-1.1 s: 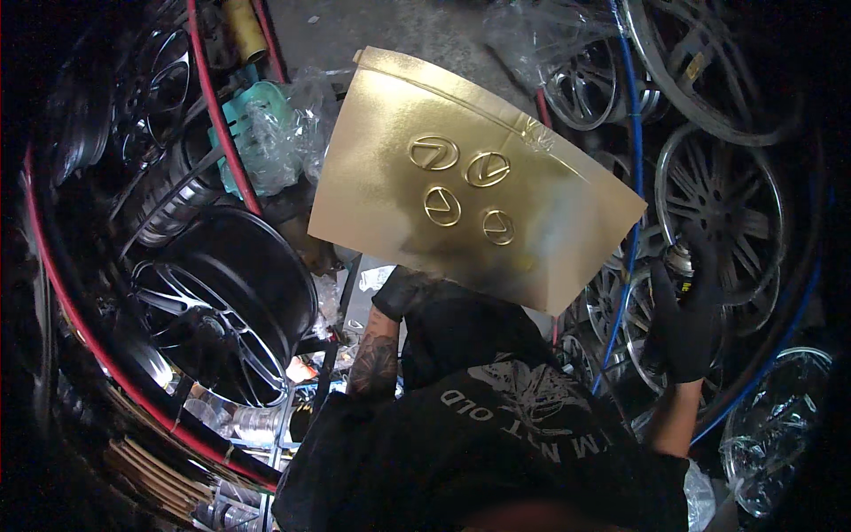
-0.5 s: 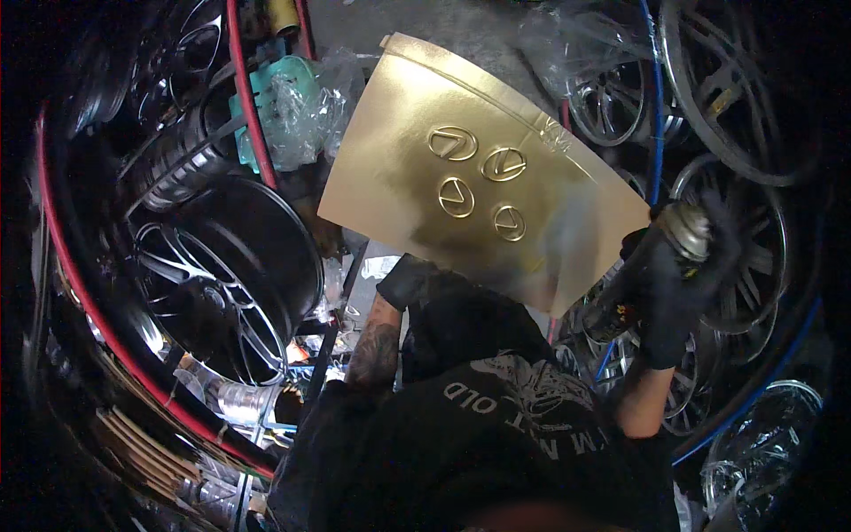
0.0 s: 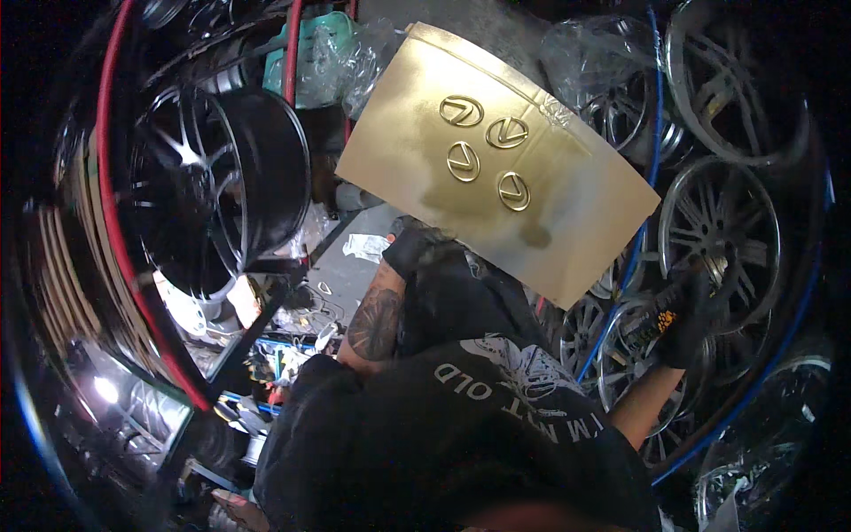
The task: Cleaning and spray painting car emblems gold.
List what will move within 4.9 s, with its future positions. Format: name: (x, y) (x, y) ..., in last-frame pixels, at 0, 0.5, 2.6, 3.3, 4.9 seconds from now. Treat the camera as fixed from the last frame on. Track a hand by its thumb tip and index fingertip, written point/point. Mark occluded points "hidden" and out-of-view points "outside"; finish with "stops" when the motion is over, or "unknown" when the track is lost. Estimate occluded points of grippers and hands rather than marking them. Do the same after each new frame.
cardboard sheet with four gold emblems: (489, 164) (503, 233) (266, 286) (268, 317) (522, 57)
spray paint can: (672, 309) (669, 314) (238, 191) hidden hidden
left hand: (445, 241)/(453, 225) (481, 296)/(483, 275) (286, 320)/(285, 318) (278, 358)/(282, 352) (467, 109)/(475, 94)
right hand: (701, 268)/(731, 251) (691, 288)/(711, 267) (240, 189)/(236, 186) (280, 229)/(284, 238) (641, 153)/(627, 139)

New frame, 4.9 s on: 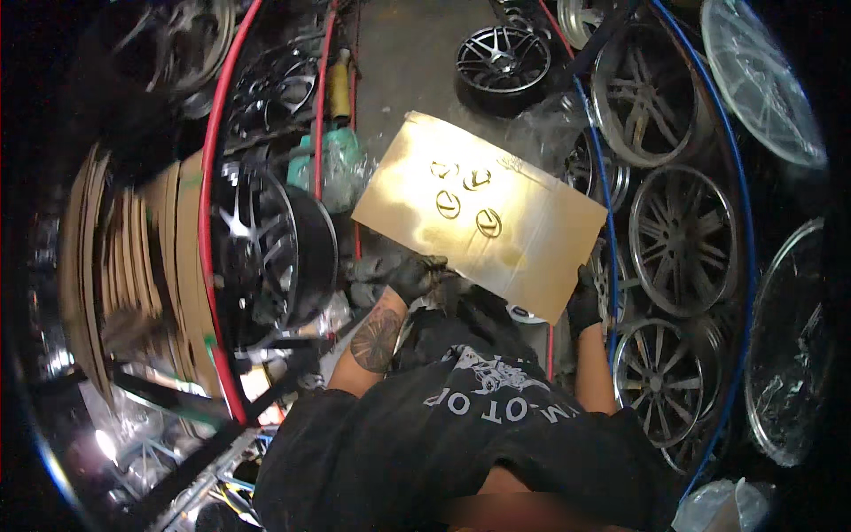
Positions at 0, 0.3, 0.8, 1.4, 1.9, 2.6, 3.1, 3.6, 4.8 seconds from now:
cardboard sheet with four gold emblems: (479, 215) (457, 74) outside outside outside outside outside outside outside
left hand: (439, 268)/(444, 255) (416, 106)/(422, 98) outside outside outside outside outside outside outside
right hand: (582, 271)/(571, 260) (569, 209)/(562, 208) (530, 77)/(526, 78) (526, 52)/(523, 52) outside outside outside outside outside

